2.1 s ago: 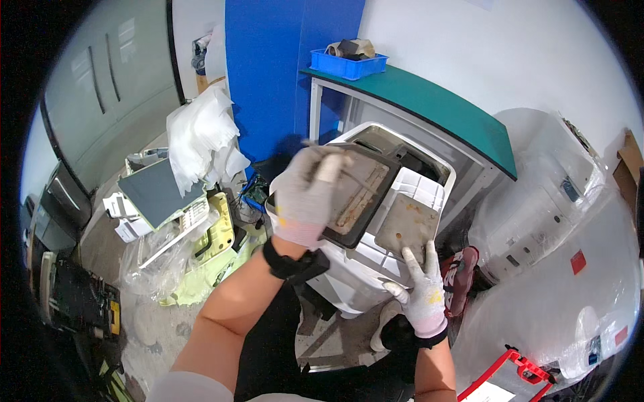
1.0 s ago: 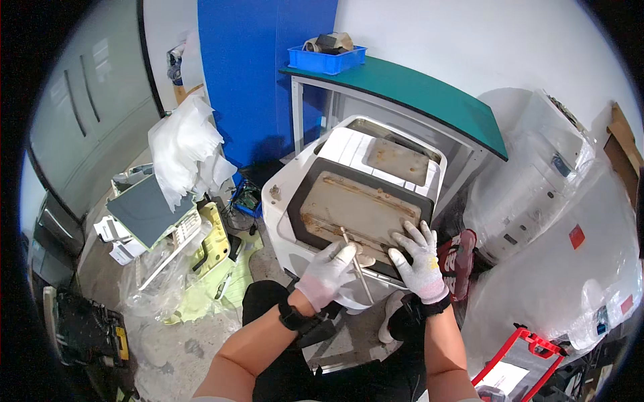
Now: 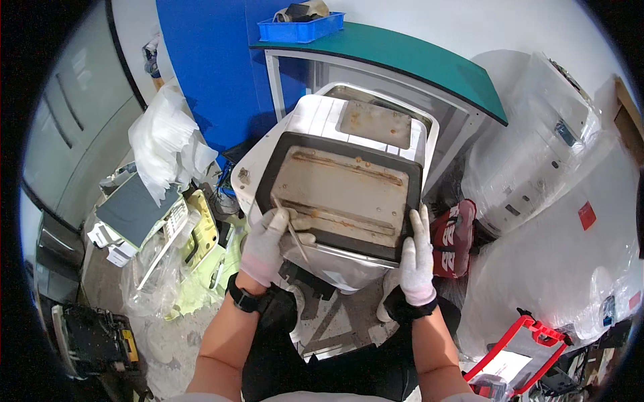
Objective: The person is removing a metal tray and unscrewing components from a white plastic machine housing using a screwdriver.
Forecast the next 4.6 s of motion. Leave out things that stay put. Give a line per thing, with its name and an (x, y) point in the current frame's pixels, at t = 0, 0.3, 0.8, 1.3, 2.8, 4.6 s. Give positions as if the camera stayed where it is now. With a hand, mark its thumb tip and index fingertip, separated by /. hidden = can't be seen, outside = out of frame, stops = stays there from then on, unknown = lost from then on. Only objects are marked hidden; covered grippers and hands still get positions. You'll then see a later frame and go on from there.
thin metal screwdriver: (291, 228) (280, 235) (238, 212) (278, 190) (286, 241) (381, 225)
left hand: (284, 212)/(298, 214) (271, 222)/(284, 223) (222, 200)/(230, 189) (273, 184)/(279, 181) (278, 252)/(277, 237) (385, 227)/(383, 219)
right hand: (415, 243)/(415, 213) (404, 247)/(416, 218) (383, 269)/(397, 236) (343, 234)/(338, 206) (342, 222)/(339, 203) (374, 236)/(383, 225)

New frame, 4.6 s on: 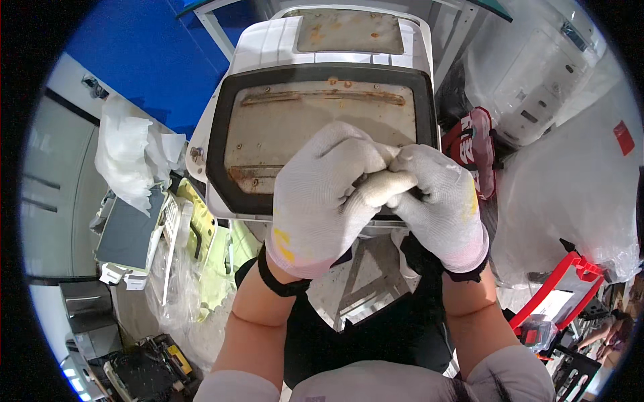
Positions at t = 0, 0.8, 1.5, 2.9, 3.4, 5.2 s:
thin metal screwdriver: (388, 173) (397, 148) hidden (416, 142) (402, 139) (382, 193)
left hand: (396, 178)/(389, 166) (389, 171)/(399, 124) (414, 148)/(415, 117) (400, 163)/(402, 135) (396, 152)/(409, 123) (403, 98)/(359, 173)
right hand: (382, 190)/(391, 171) (379, 186)/(384, 168) (382, 190)/(379, 162) (386, 191)/(376, 167) (383, 188)/(377, 160) (379, 194)/(372, 176)

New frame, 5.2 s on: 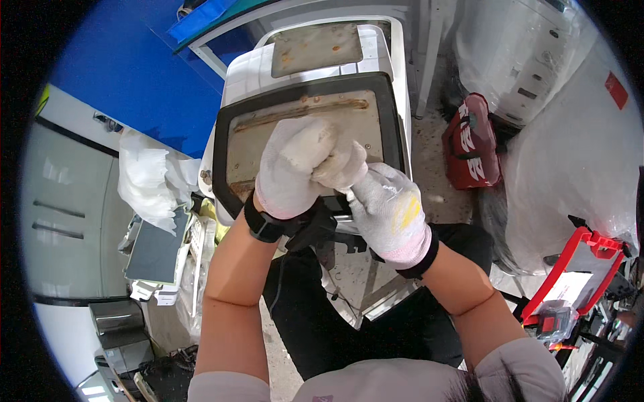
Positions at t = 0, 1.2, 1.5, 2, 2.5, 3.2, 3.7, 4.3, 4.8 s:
thin metal screwdriver: (344, 189) hidden hidden hidden (341, 162) (354, 172) (354, 166) (346, 152) (338, 141)
left hand: (321, 110)/(311, 174) (309, 144)/(335, 92) (309, 138)/(340, 96) (285, 104)/(324, 89) (356, 171)/(352, 156) (369, 178)/(365, 164) (365, 176)/(368, 172) (351, 185)/(359, 173) (351, 191)/(351, 182)
right hand: (357, 191)/(344, 176) (305, 185)/(310, 145) (288, 166)/(295, 152) (306, 145)/(301, 141) (330, 129)/(322, 111) (334, 82)/(354, 139) (331, 93)/(363, 142) (309, 122)/(353, 163) (307, 141)/(337, 177)

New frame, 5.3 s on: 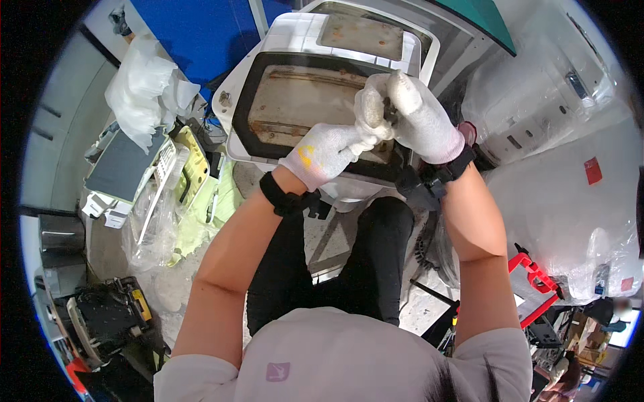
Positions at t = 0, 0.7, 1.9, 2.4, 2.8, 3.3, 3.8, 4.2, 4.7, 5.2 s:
thin metal screwdriver: (386, 113) (379, 141) (381, 131) (375, 128) (373, 129) (386, 127) (374, 127) (363, 139) (361, 143) (381, 133)
left hand: (363, 148)/(369, 144) (369, 154)/(371, 146) (370, 150)/(367, 143) (371, 148)/(366, 140) (366, 148)/(362, 143) (365, 142)/(363, 137) (367, 150)/(359, 143) (362, 152)/(361, 142) (368, 154)/(362, 145) (378, 147)/(377, 137)
right hand: (397, 82)/(375, 122) (438, 87)/(382, 114) (382, 140)/(379, 123) (378, 130)/(381, 110) (377, 135)/(376, 114) (380, 128)/(392, 120) (372, 128)/(380, 117) (364, 118)/(358, 109) (369, 80)/(366, 115) (414, 91)/(386, 99)

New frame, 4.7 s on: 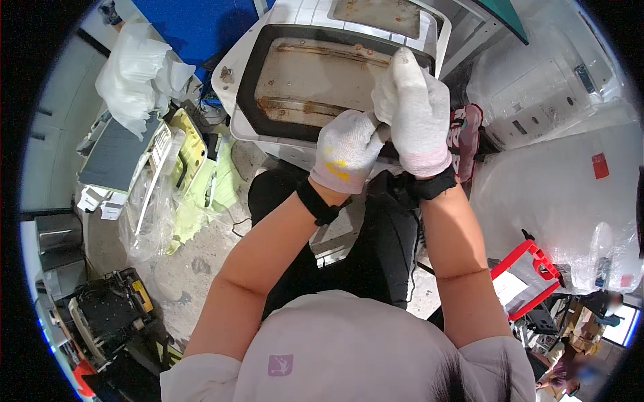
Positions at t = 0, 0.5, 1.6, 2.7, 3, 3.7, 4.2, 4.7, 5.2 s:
thin metal screwdriver: (382, 123) (403, 113) (390, 126) (390, 134) (394, 126) (385, 119) (395, 121) (404, 108) (412, 95)
left hand: (386, 135)/(379, 124) (397, 128)/(395, 117) (395, 143)/(396, 120) (396, 152)/(397, 127) (400, 150)/(395, 123) (390, 131)/(386, 114) (395, 145)/(398, 126) (392, 139)/(395, 117) (395, 118)/(390, 103)
right hand: (399, 57)/(392, 93) (446, 73)/(411, 78) (406, 57)/(411, 105) (412, 64)/(421, 110) (397, 73)/(394, 103) (433, 72)/(410, 101) (432, 51)/(426, 95) (413, 57)/(424, 105) (435, 68)/(410, 77)

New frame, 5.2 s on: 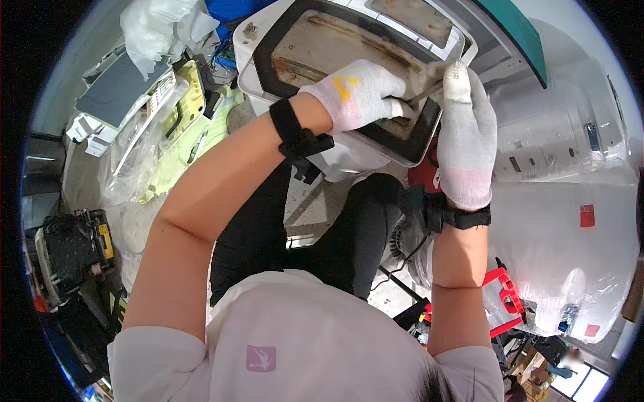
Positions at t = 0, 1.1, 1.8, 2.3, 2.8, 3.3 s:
thin metal screwdriver: (427, 92) (400, 102) (394, 103) (404, 104) (394, 109) (363, 70)
left hand: (402, 111)/(401, 97) (394, 115)/(394, 98) (398, 111)/(399, 99) (402, 115)/(402, 99) (401, 119)/(401, 105) (382, 79)/(383, 73)
right hand: (458, 70)/(431, 73) (448, 58)/(419, 61) (441, 45)/(412, 65) (466, 52)/(452, 93) (438, 39)/(440, 86) (477, 128)/(473, 103)

